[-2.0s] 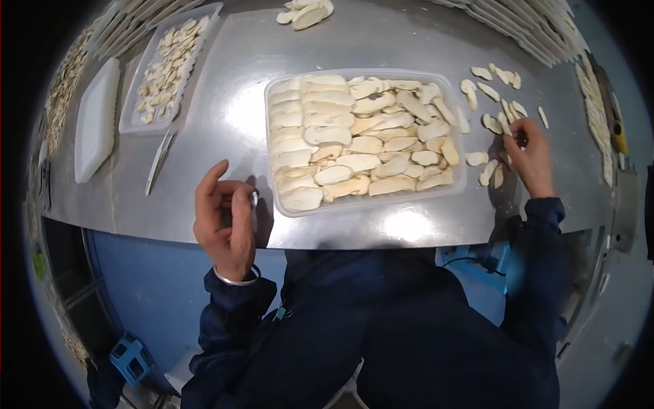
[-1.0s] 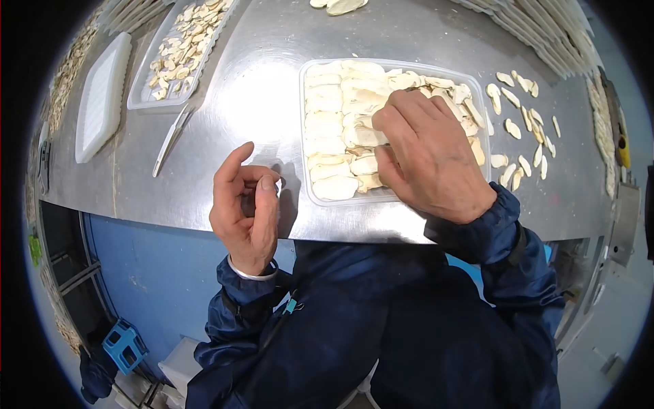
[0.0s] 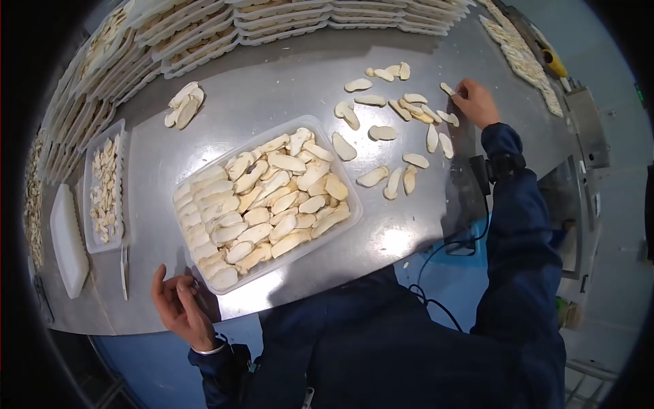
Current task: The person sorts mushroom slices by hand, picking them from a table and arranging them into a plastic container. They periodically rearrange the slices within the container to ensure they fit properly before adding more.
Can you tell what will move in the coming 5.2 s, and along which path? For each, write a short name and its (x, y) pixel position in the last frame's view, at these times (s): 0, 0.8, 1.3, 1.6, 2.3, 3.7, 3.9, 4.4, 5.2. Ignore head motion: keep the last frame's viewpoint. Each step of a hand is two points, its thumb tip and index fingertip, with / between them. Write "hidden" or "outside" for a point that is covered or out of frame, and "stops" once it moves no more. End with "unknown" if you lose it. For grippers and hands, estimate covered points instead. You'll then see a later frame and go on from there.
pale mushroom slice: (448, 89) (267, 228) (234, 242) stops
pale mushroom slice: (446, 117) hidden hidden hidden (444, 114) (249, 255) (241, 253) stops
right hand: (455, 96)/(460, 92) (286, 234)/(275, 218) (247, 247)/(232, 234) (250, 246)/(237, 234) (450, 121)/(444, 110) (262, 260)/(256, 250) (255, 257)/(249, 250) (310, 205)/(302, 191) (434, 119)/(437, 106)

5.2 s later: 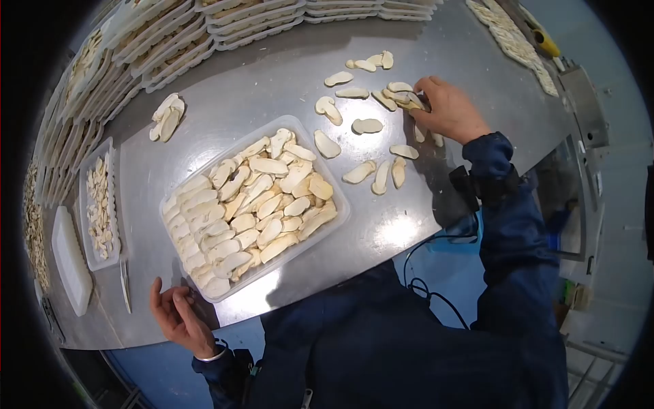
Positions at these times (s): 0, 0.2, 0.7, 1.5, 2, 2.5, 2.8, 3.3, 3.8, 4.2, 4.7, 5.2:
wide mushroom slice: (387, 59) (387, 59) (387, 59) (387, 59) (396, 63) (415, 177) (422, 181) (322, 218) (236, 274) stops
pale mushroom slice: (405, 151) (405, 151) (405, 151) (405, 151) (405, 151) (405, 151) (405, 151) (405, 151) (405, 151) (404, 151) (404, 150) (308, 145)
narrow white mushroom slice: (416, 100) (428, 95) (429, 94) stops
right hand: (421, 107)/(423, 92) (436, 99)/(434, 93) (389, 101)/(398, 94) (418, 68)/(416, 60) (404, 63)/(404, 57) (427, 173)/(426, 160) (434, 190)/(438, 176) (332, 226)/(326, 206) (249, 281)/(233, 267) (348, 164)/(341, 144) (413, 158)/(414, 143) (321, 154)/(318, 139)

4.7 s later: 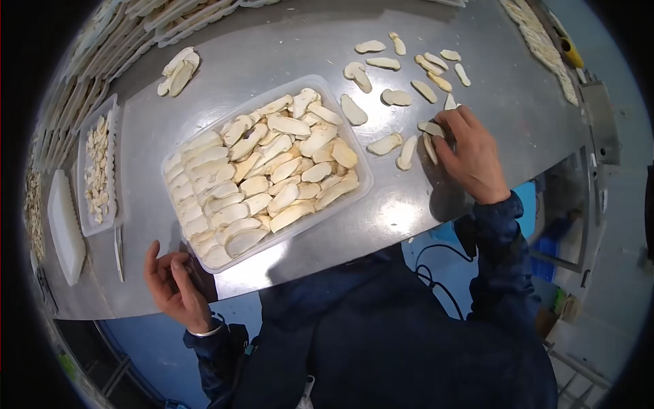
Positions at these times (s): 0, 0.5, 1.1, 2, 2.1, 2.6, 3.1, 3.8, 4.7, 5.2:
pale mushroom slice: (431, 129) (339, 105) (227, 122) stops
pale mushroom slice: (370, 46) (370, 46) (370, 46) (370, 46) (370, 46) (256, 98) (226, 133) (233, 131) stops
right hand: (441, 138)/(444, 122) (353, 116)/(353, 99) (236, 122)/(235, 113) (386, 44)/(384, 34) (379, 45)/(377, 33) (273, 100)/(273, 83) (234, 137)/(226, 123) (394, 59)/(395, 49) (360, 79)/(357, 61) (376, 88)/(373, 74)

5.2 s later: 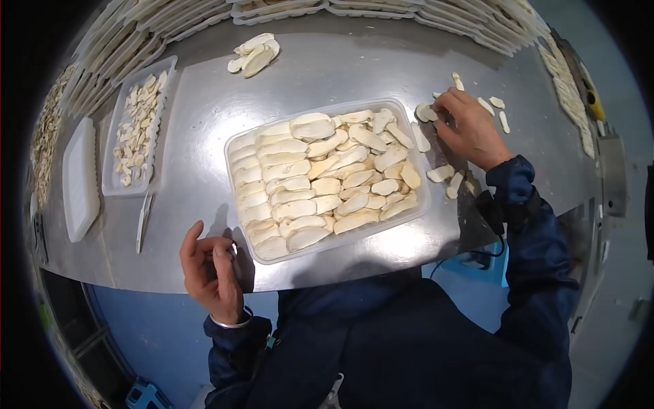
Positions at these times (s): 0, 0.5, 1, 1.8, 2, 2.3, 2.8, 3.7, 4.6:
broad-capped mushroom slice: (426, 112) (321, 141) stops
long mushroom slice: (443, 99) (443, 99) (443, 99) (445, 104) (433, 108) (430, 106) (336, 149) (319, 153) (319, 153)
greyish mushroom slice: (453, 134) (453, 134) (453, 134) (453, 134) (453, 134) (453, 134) (453, 134) (453, 134) (327, 169)
right hand: (442, 124)/(442, 110) (346, 147)/(347, 132) (336, 145)/(333, 127) (458, 105)/(448, 96) (457, 101)/(450, 94) (437, 113)/(448, 109) (358, 159)/(356, 138) (463, 108)/(465, 95) (349, 181)/(347, 162)

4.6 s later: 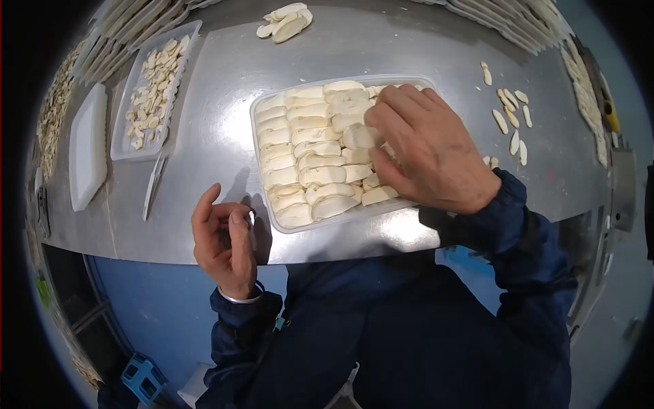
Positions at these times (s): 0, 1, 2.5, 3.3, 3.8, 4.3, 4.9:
wide mushroom slice: (450, 118) (450, 118) (465, 104) (415, 132) (357, 148) stops
right hand: (386, 149)/(387, 128) (473, 129)/(475, 116) (481, 104)/(477, 100) (428, 147)/(443, 124) (372, 162)/(379, 138) (497, 104)/(505, 94) (515, 102)/(518, 98)

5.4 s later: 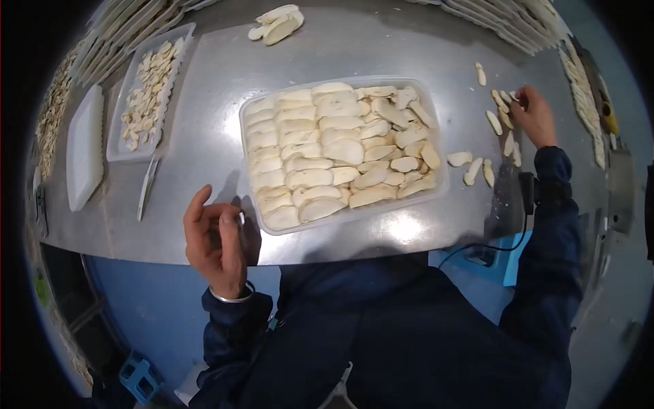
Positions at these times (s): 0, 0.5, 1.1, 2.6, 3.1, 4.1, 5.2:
slim mushroom slice: (500, 101) (500, 101) (500, 101) (468, 100) (374, 160) (339, 163) (339, 163)
right hand: (515, 104)/(520, 100) (512, 103)/(516, 101) (519, 106)/(519, 102) (479, 109)/(484, 102) (396, 175)/(399, 157) (533, 153)/(530, 142) (512, 152)/(515, 140)

